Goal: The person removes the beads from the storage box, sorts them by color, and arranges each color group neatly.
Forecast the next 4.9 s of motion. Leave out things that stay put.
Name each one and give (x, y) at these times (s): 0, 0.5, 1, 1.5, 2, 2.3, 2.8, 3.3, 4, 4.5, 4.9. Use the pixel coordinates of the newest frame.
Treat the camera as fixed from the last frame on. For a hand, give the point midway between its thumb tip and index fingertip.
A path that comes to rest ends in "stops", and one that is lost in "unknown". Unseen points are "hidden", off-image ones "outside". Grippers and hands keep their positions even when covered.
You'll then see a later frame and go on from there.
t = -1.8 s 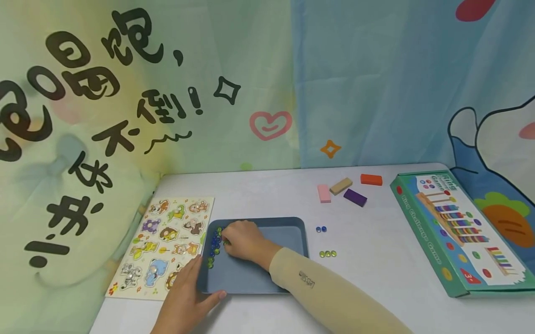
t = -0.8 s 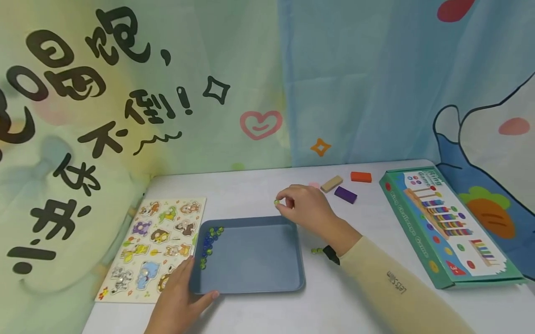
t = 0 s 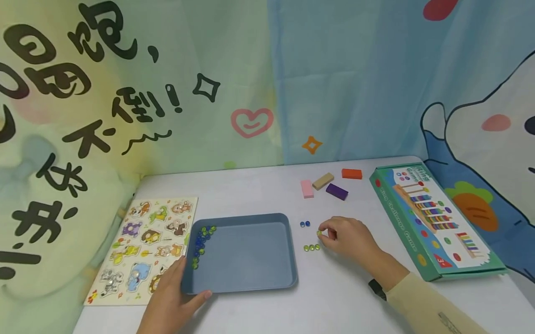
green glass bead: (318, 233) (323, 243) stops
right hand: (326, 233) (330, 241) (330, 244) (331, 240) (315, 223) (289, 218) (240, 218) (218, 230) (214, 236) (219, 241) (226, 237)

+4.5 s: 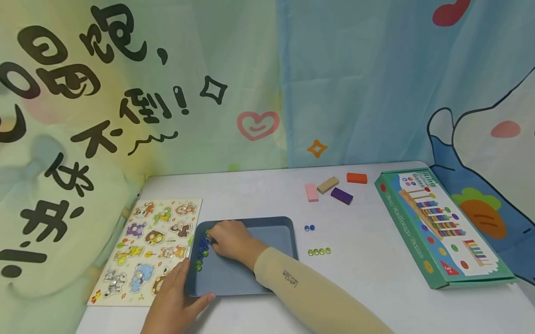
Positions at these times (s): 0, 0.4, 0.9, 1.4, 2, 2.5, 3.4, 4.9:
blue glass bead: (210, 241) (219, 240) (254, 208) (299, 205) (318, 220) (318, 226) stops
right hand: (223, 243) (230, 240) (262, 209) (307, 206) (324, 221) (324, 225) (325, 215) (223, 229)

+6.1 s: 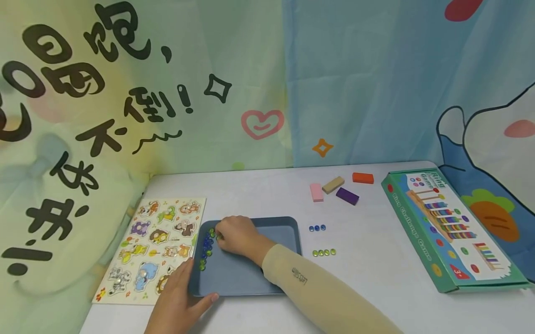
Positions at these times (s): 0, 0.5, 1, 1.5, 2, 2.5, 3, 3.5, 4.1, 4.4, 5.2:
green glass bead: hidden (240, 222) (292, 212) (329, 233) (338, 247) stops
right hand: (229, 238) (248, 220) (301, 214) (336, 233) (346, 246) (346, 249) (347, 244) (324, 218) (256, 211) (233, 221) (230, 232)

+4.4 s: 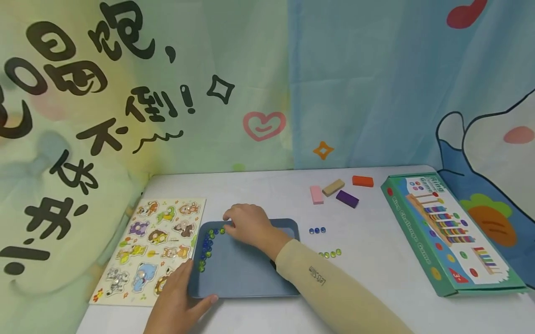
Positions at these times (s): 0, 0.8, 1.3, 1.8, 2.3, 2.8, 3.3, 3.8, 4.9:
green glass bead: (222, 231) (220, 233) (226, 232) (231, 230) (267, 217) (318, 219) (343, 242) (344, 251) (345, 252)
right hand: (233, 222) (229, 234) (237, 232) (239, 227) (273, 217) (323, 221) (346, 241) (348, 250) (346, 227)

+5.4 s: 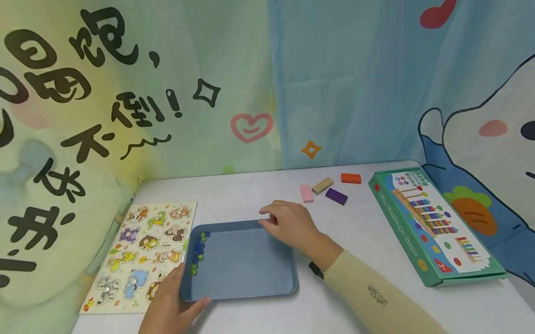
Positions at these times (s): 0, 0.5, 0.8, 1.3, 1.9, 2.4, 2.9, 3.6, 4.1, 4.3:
green glass bead: (201, 257) (201, 257) (201, 257) (201, 258) (201, 258) (223, 237) (280, 220) (339, 234) (342, 246) (342, 247)
right hand: (267, 217) (219, 239) (209, 251) (208, 256) (209, 255) (229, 236) (285, 220) (342, 234) (345, 245) (345, 247)

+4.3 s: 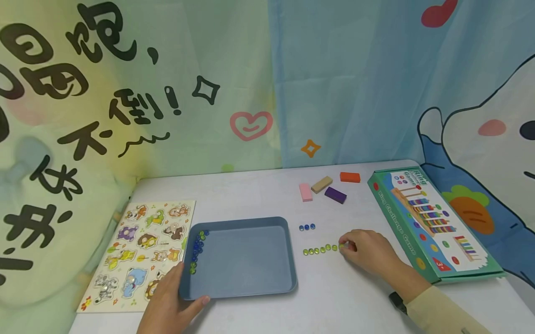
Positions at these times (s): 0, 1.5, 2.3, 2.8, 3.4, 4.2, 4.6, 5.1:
blue glass bead: hidden hidden hidden (200, 250) (203, 242) (282, 203) (304, 207) (316, 219)
right hand: (344, 245) (249, 226) (208, 245) (209, 249) (213, 239) (288, 204) (310, 208) (321, 217)

